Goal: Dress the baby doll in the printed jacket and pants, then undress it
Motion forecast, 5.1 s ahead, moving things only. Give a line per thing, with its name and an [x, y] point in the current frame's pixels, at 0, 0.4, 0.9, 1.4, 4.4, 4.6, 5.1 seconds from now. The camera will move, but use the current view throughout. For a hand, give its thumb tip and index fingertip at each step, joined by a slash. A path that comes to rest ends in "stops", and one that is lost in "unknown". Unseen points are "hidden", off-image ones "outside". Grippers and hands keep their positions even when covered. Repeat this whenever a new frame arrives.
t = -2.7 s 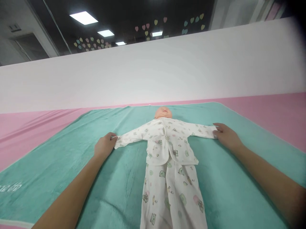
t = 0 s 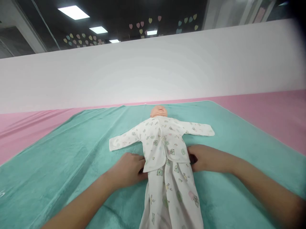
white printed baby jacket: [163, 141] [162, 135] [163, 135] [163, 139] [160, 134] stops
white printed baby pants: [171, 196] [171, 189] [162, 192] [165, 195] [169, 173] [169, 173] [173, 187]
left hand: [149, 170]/[141, 172] [145, 162]/[143, 169] [147, 159]/[149, 164] [145, 161]/[148, 166] [178, 220]/[188, 220] [174, 223]/[179, 228] [149, 159]/[155, 152]
right hand: [191, 165]/[193, 165] [187, 152]/[188, 160] [183, 158]/[191, 170] [196, 179]/[202, 191] [205, 195]/[200, 206] [200, 185]/[200, 196] [190, 149]/[192, 147]

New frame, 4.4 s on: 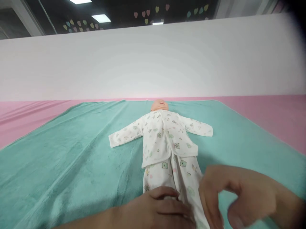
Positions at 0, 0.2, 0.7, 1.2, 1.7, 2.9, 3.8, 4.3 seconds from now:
white printed baby pants: [173, 181] [173, 180] [176, 198] stops
left hand: outside outside [150, 163]/[157, 156] [153, 166]/[159, 165] [148, 163]/[155, 161] [157, 169]/[164, 161] [124, 133]/[125, 132] [116, 132]/[112, 131]
right hand: [225, 225]/outside [214, 203]/[211, 214] [198, 154]/[200, 152] [197, 153]/[191, 152] [206, 148]/[199, 152] [188, 167]/[183, 169] [212, 131]/[212, 128] [219, 128]/[217, 127]

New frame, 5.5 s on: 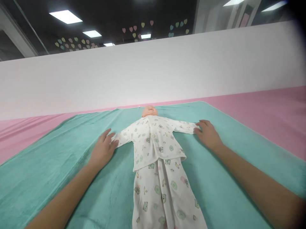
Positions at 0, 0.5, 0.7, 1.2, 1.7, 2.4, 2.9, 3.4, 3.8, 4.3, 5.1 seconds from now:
left hand: [116, 141]/[116, 134] [123, 145]/[121, 133] [120, 143]/[118, 134] [119, 144]/[118, 135] stops
right hand: [196, 128]/[195, 125] [185, 134]/[187, 123] [186, 134]/[188, 124] unknown

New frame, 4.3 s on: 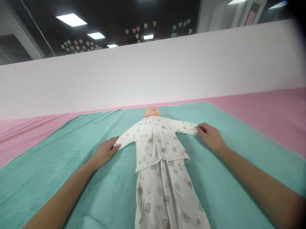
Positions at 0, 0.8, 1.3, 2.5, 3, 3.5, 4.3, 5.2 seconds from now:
left hand: [120, 145]/[121, 137] [120, 145]/[122, 137] [120, 145]/[122, 137] [120, 145]/[122, 137] [120, 145]/[122, 137] [121, 145]/[122, 137] [120, 145]/[122, 138] [152, 174]/[161, 163]
right hand: [199, 129]/[197, 130] [196, 130]/[198, 136] [196, 130]/[197, 136] [195, 132]/[196, 137] [194, 132]/[196, 138] [194, 132]/[196, 138] [193, 132]/[197, 139] [170, 150]/[169, 152]

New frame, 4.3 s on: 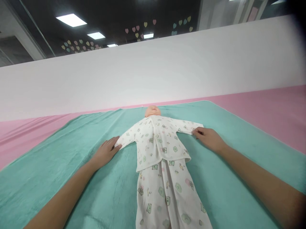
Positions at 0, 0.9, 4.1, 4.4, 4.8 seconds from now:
left hand: [121, 144]/[123, 137] [153, 175]/[162, 163] [145, 121]/[149, 117] stops
right hand: [194, 132]/[198, 138] [171, 150]/[170, 151] unknown

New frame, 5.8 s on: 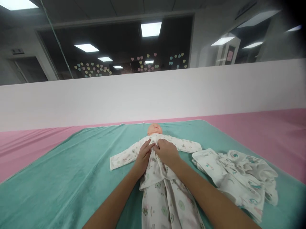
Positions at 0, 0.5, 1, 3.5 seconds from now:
white printed baby jacket: [156, 162] [159, 160] [159, 154] [158, 157]
right hand: [158, 144]/[160, 148] [163, 143]/[165, 148] [165, 144]/[162, 142] [162, 142]/[166, 148]

